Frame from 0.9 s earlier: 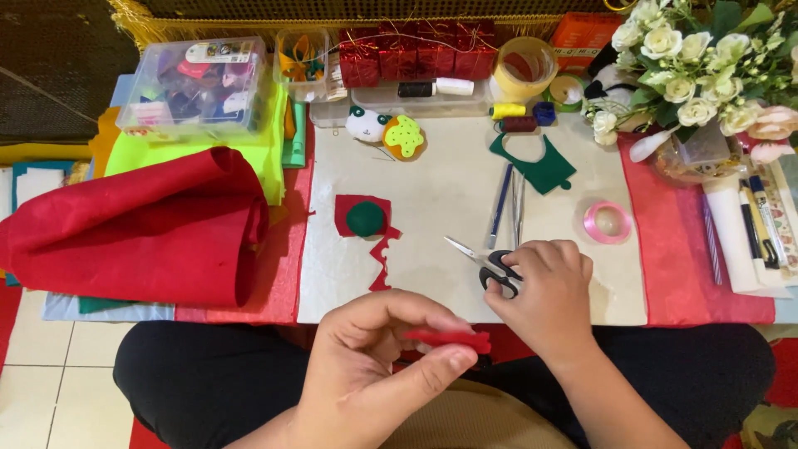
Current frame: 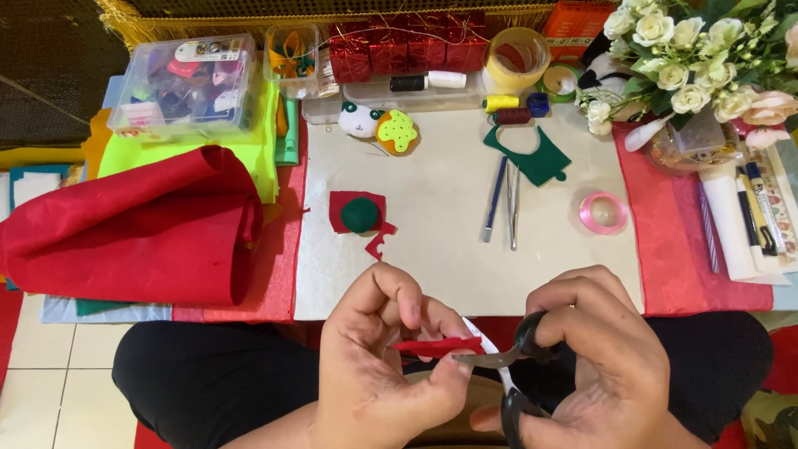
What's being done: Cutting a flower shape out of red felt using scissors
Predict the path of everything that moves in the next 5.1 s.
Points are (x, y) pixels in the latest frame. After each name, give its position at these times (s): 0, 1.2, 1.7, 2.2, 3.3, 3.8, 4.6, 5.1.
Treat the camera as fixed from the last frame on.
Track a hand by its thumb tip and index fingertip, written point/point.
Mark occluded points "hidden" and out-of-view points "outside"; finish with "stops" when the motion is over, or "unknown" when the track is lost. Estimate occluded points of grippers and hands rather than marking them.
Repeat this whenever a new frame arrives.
black-handled scissors: (505, 363) (505, 252) (491, 234) stops
red felt flower: (439, 345) (442, 287) (463, 297) (484, 254) (471, 248) (447, 256) stops
dark green felt circle: (359, 215) (359, 215) (359, 215) (359, 215) (445, 260) (448, 252) stops
left hand: (462, 362)/(415, 327) (449, 308)/(396, 276) (463, 324)/(468, 291) (363, 234)/(345, 179) (446, 289)/(456, 238) (447, 277)/(445, 243) (440, 268)/(445, 241) (486, 339)/(468, 251)
right hand: (465, 409)/(539, 356) (498, 273)/(540, 256) (513, 272)/(487, 265) (495, 264)/(495, 262) (484, 254)/(481, 257) (456, 261)/(457, 266) (460, 268)/(462, 245) (482, 274)/(482, 239)

